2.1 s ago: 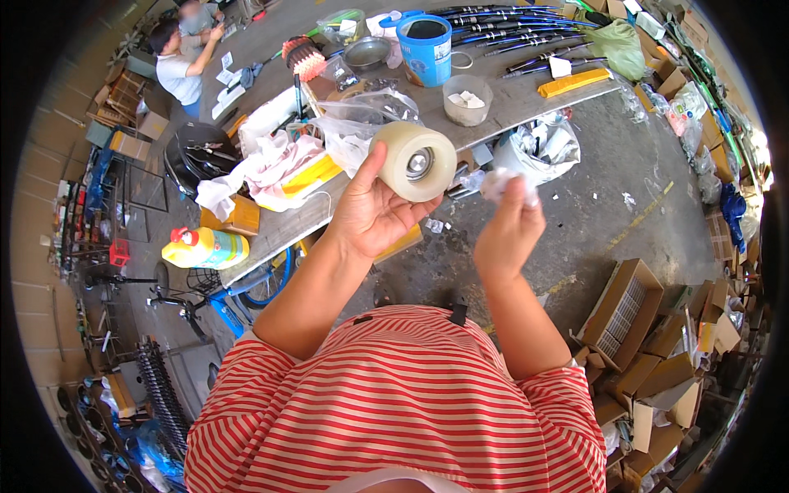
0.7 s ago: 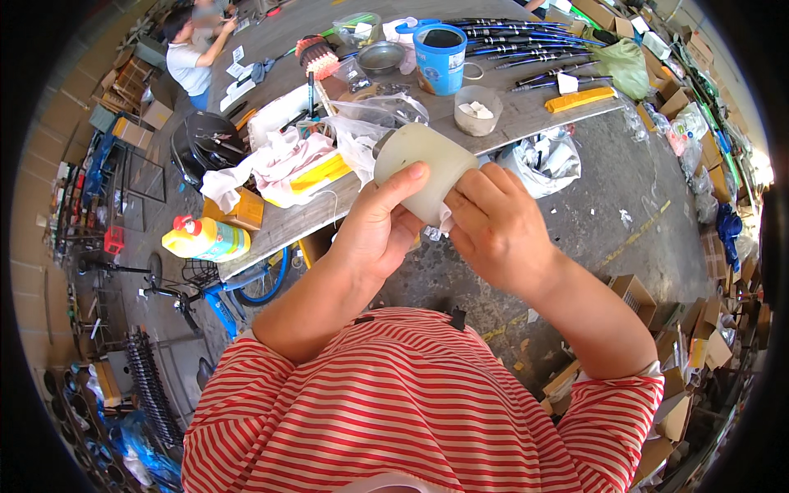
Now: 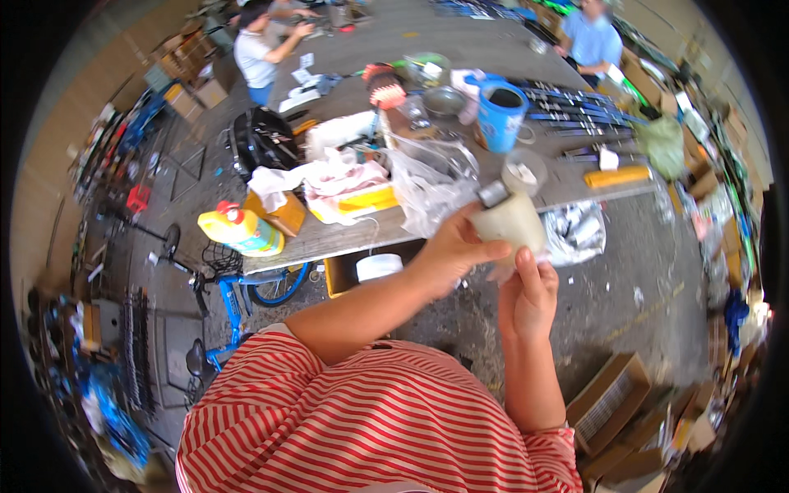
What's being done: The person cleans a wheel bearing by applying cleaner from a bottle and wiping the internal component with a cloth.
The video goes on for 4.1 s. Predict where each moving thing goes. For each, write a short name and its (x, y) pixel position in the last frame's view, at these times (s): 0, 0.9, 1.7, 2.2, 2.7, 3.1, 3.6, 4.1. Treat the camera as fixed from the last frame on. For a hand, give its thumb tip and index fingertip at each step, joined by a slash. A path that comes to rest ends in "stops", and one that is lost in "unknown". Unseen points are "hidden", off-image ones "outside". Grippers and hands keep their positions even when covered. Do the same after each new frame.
cream plastic wheel with metal bearing: (509, 223) (496, 222) (482, 212) (452, 203) (455, 204) (463, 211) (467, 216) (466, 219)
small white wiping cloth: (512, 265) (515, 258) (497, 255) (571, 257) (545, 272) (534, 260) (508, 228) (511, 224)
left hand: (504, 251)/(499, 203) (491, 230)/(497, 219) (480, 227)/(489, 209) (405, 179)/(469, 187) (404, 181)/(477, 192) (421, 185)/(484, 199) (439, 201)/(480, 202) (461, 233)/(472, 206)
right hand: (515, 252)/(510, 232) (490, 255)/(502, 240) (503, 244)/(495, 233) (577, 265)/(572, 252) (555, 273)/(560, 262) (539, 269)/(548, 258) (498, 270)/(499, 239) (493, 274)/(488, 242)

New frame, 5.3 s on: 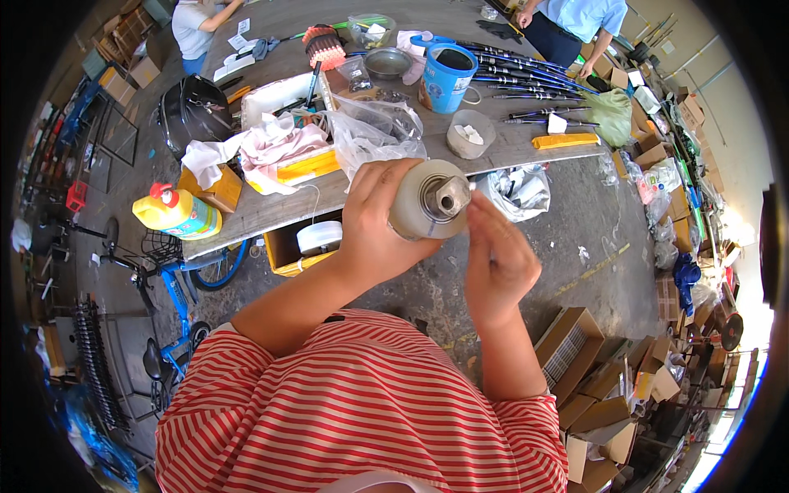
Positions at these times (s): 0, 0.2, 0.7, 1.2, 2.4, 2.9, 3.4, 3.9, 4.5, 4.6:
cream plastic wheel with metal bearing: (430, 200) (427, 194) (434, 258) (427, 258) (425, 280) (415, 269) (419, 233) (415, 203) (410, 181) (398, 178)
small white wiping cloth: (473, 189) (473, 218) (452, 216) (464, 232) (435, 240) (418, 252) (439, 197) (442, 214) (401, 224) (444, 227)
left hand: (439, 220)/(423, 164) (436, 217)/(418, 158) (427, 268)/(446, 209) (420, 282)/(447, 221) (394, 304)/(433, 258) (392, 303)/(431, 262) (406, 268)/(426, 206) (402, 214)/(420, 177) (400, 186)/(414, 157) (401, 192)/(401, 160)
right hand: (470, 223)/(468, 208) (454, 240)/(448, 228) (469, 244)/(465, 240) (467, 245)/(468, 234) (461, 267)/(449, 263) (447, 285)/(430, 284) (451, 211)/(441, 199) (437, 216)/(432, 208) (427, 211)/(422, 205) (470, 221)/(467, 208)

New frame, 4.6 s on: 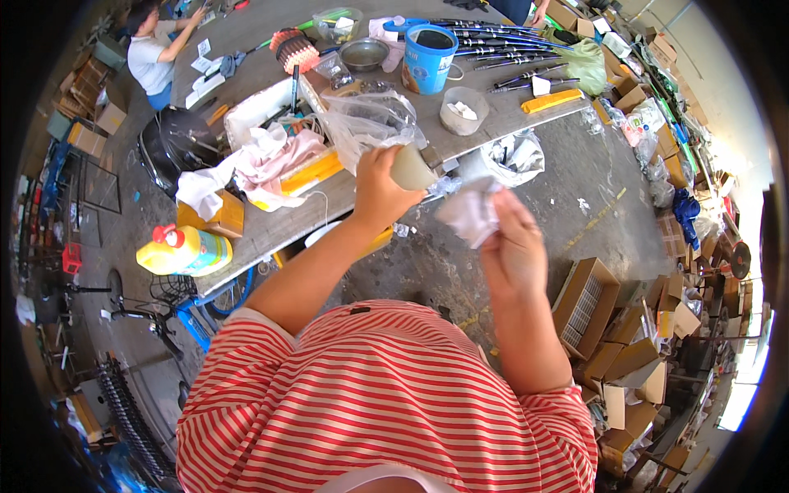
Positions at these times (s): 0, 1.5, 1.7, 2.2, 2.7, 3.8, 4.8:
cream plastic wheel with metal bearing: (411, 169) (559, 101) (556, 75) (547, 31) (562, 22) hidden hidden
small white wiping cloth: (471, 211) (591, 286) (604, 275) (633, 230) (646, 189) (590, 113) hidden
left hand: (416, 182)/(410, 151) (545, 81)/(570, 102) (544, 60)/(564, 73) (537, 21)/(553, 31) (552, 12)/(564, 20) (517, 238)/(517, 220) (446, 452)/(421, 428)
right hand: (496, 201)/(489, 188) (602, 285)/(597, 280) (614, 277)/(610, 271) (640, 231)/(635, 226) (652, 189)/(649, 186) (594, 109)/(585, 102) (409, 262)/(414, 256)

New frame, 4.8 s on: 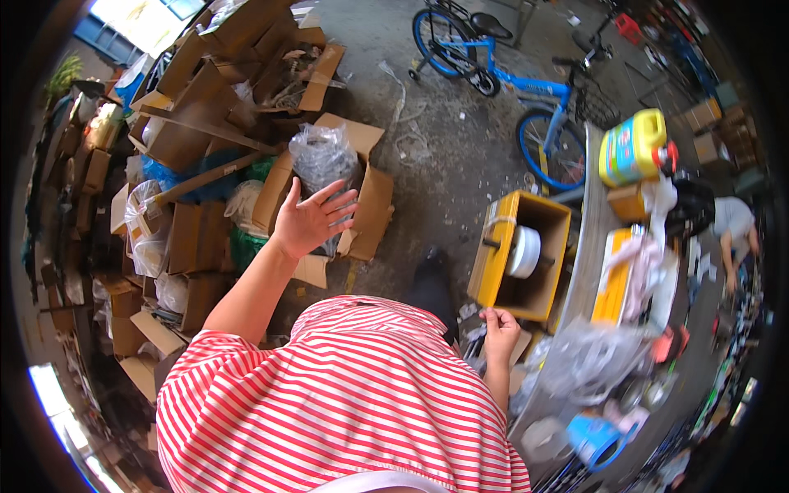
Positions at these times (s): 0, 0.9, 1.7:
left hand: (298, 180)/(344, 184) (315, 30)/(324, 26) outside
right hand: (487, 308)/(486, 316) (489, 47)/(490, 51) outside

